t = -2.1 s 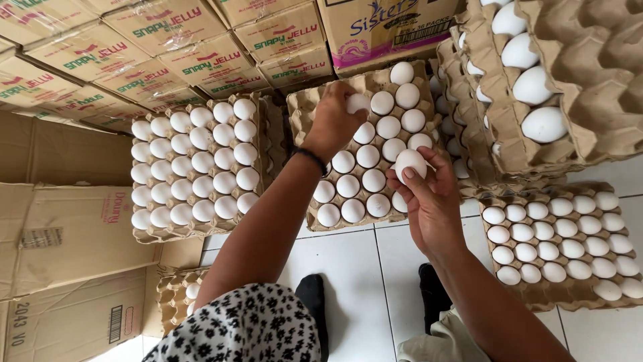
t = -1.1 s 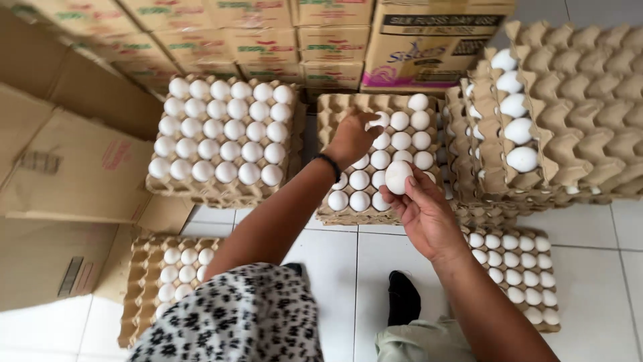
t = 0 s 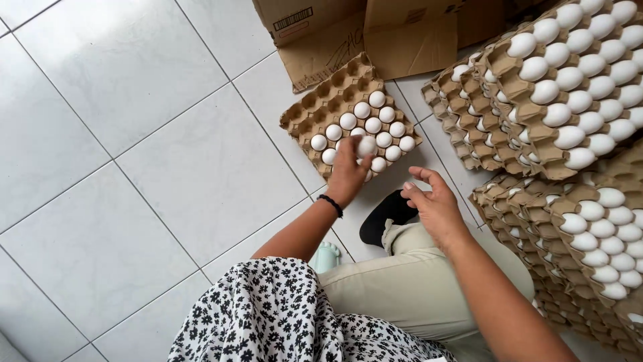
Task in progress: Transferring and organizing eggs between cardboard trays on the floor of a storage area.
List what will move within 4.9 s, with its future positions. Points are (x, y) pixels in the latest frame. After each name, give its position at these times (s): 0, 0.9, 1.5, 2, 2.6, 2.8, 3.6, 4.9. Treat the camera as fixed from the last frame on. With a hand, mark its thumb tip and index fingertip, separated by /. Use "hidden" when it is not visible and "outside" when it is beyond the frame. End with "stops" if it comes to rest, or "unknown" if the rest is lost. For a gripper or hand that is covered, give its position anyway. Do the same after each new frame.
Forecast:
white egg: (366, 147) (317, 110) hidden hidden hidden hidden hidden hidden
white egg: (531, 307) (531, 307) (531, 307) (531, 307) (526, 307) (526, 308) (581, 349) (561, 319)
white egg: (538, 320) (538, 320) (538, 320) (538, 320) (538, 320) (538, 320) (538, 320) (548, 334)
left hand: (372, 155)/(359, 137) (326, 110)/(304, 102) (546, 179)/(547, 174) (564, 308)/(565, 304) (509, 295)/(508, 288) (514, 295)/(511, 288) (588, 360)/(590, 347) (572, 339)/(570, 324)
right hand: (406, 188)/(411, 172) (409, 171)/(417, 162) (567, 196)/(566, 190) (568, 330)/(568, 322) (523, 309)/(543, 319) (524, 310)/(541, 318) outside (559, 345)/(558, 343)

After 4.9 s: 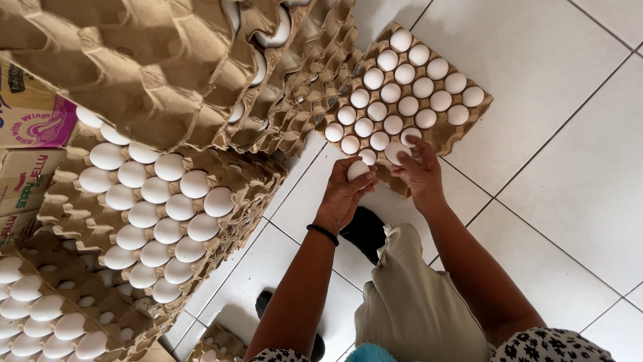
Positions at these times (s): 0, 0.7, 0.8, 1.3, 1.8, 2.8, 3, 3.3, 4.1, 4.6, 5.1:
white egg: (359, 172) (298, 233) (266, 255) (70, 268) (26, 151) (41, 171) stops
white egg: (398, 153) (367, 172) (344, 176) (107, 247) (31, 139) (52, 151) stops
white egg: (411, 136) (411, 136) (411, 136) (411, 136) (411, 136) (411, 136) (411, 136) (411, 136) (411, 136) (389, 140) (375, 161)
left hand: (372, 175)/(362, 160) (270, 236)/(301, 205) (229, 262)/(263, 225) (34, 299)/(47, 247) (39, 153)/outside (56, 147)/(36, 131) (34, 191)/(17, 190) (235, 223)/(225, 222) (361, 186)/(365, 182) (363, 177)/(364, 170) (377, 176)/(367, 143)
right hand: (401, 155)/(406, 140) (384, 160)/(354, 165) (354, 173)/(332, 166) (92, 264)/(77, 225) (37, 153)/(0, 127) (11, 147)/outside (64, 197)/(28, 185) (270, 192)/(258, 175) (376, 162)/(391, 139) (378, 149)/(395, 133) (394, 148)/(373, 157)

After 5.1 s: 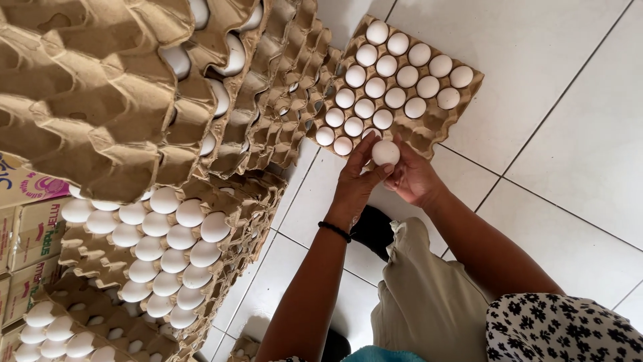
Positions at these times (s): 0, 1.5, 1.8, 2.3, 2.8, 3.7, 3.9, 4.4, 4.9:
white egg: (385, 153) (339, 210) (257, 282) outside (65, 316) hidden hidden hidden (96, 292)
white egg: (415, 108) (377, 161) (310, 209) (128, 337) (84, 293) (105, 267) (108, 264) (101, 264) (104, 270)
left hand: (388, 168)/(373, 135) (337, 212)/(343, 190) (240, 280)/(271, 245) outside/(53, 340) (70, 318)/(64, 291) (115, 266)/(107, 258) (118, 269)/(106, 260) (117, 265)/(102, 257) (132, 303)/(125, 305)
right hand: (403, 135)/(383, 149) (398, 145)/(371, 159) (333, 191)/(304, 199) (143, 337)/(123, 301) (97, 296)/(75, 278) (118, 272)/(101, 261) (118, 269)/(102, 256) (108, 265)/(89, 254) (201, 284)/(193, 266)

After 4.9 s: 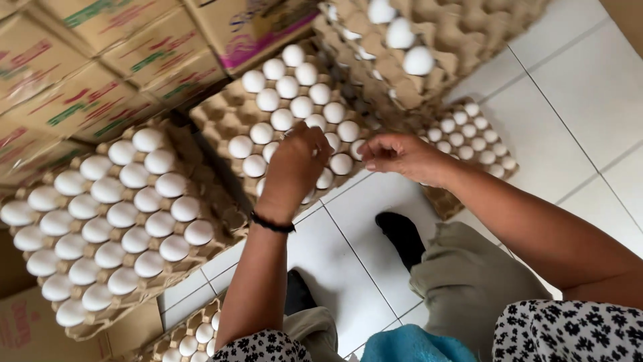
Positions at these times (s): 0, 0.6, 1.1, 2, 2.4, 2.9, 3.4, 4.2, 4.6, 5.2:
white egg: (418, 189) (418, 189) (417, 186) (431, 179) (413, 184) (413, 185) (413, 186) (420, 178) (384, 132) (223, 100)
white egg: hidden (431, 177) (431, 177) (431, 177) (431, 177) (431, 176) (448, 180) (447, 161) (417, 132) (263, 87)
left hand: (324, 149)/(320, 147) (412, 201)/(410, 202) (417, 192)/(413, 188) (443, 178)/(435, 165) (431, 179)/(420, 173) (433, 183)/(420, 173) (434, 183)/(424, 174) (428, 162)/(434, 162) (370, 120)/(392, 107) (232, 101)/(204, 92)
right hand: (370, 166)/(360, 155) (423, 199)/(430, 184) (420, 189)/(429, 176) (453, 167)/(441, 174) (439, 180)/(440, 181) (432, 179)/(444, 167) (466, 166)/(452, 164) (447, 166)/(447, 144) (436, 116)/(408, 111) (255, 100)/(251, 78)

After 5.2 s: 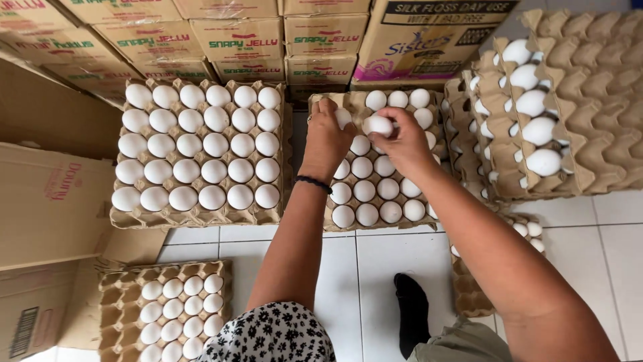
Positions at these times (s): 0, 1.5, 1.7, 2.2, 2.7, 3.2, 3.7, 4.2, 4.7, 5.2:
white egg: (379, 126) (358, 123) stops
white egg: (543, 301) (543, 301) (543, 301) (543, 301) (543, 301) (538, 285) (542, 287) (530, 276) (506, 273) (504, 278)
white egg: (548, 296) (548, 296) (548, 296) (548, 296) (548, 296) (548, 296) (548, 296) (548, 296) (542, 282) (528, 282)
left hand: (351, 124)/(335, 106) (345, 129)/(336, 112) (366, 126)/(360, 117) (476, 254)/(480, 242) (451, 274)/(448, 273) (485, 289)/(480, 288) (498, 288)/(490, 283) (501, 286)/(496, 270) (486, 282)/(476, 271) (489, 289)/(479, 276)
right hand: (370, 134)/(378, 115) (362, 136)/(358, 115) (386, 149)/(383, 124) (468, 250)/(466, 244) (466, 269)/(470, 267) (506, 288)/(523, 289) (515, 287)/(522, 287) (514, 278)/(495, 277) (513, 283)/(523, 282) (510, 283)/(525, 282)

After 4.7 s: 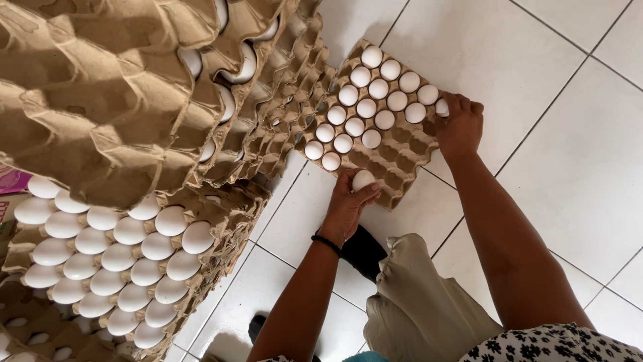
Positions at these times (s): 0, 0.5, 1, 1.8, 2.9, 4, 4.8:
white egg: (364, 182) (367, 189) (341, 205) (11, 327) (5, 251) outside outside
white egg: (443, 107) (422, 132) (372, 168) (70, 284) (9, 240) outside outside
empty cardboard egg tray: (95, 90) (95, 90) (95, 90) (95, 90) (95, 90) (95, 90) outside
left hand: (376, 186)/(366, 173) (380, 195)/(369, 180) (325, 213)/(341, 183) outside (14, 260)/outside (34, 228)/(39, 186) outside
right hand: (428, 125)/(436, 113) (415, 141)/(431, 119) (367, 187)/(364, 155) (26, 296)/(42, 293) (22, 250)/outside (93, 307)/(97, 284) (117, 193)/(114, 92)

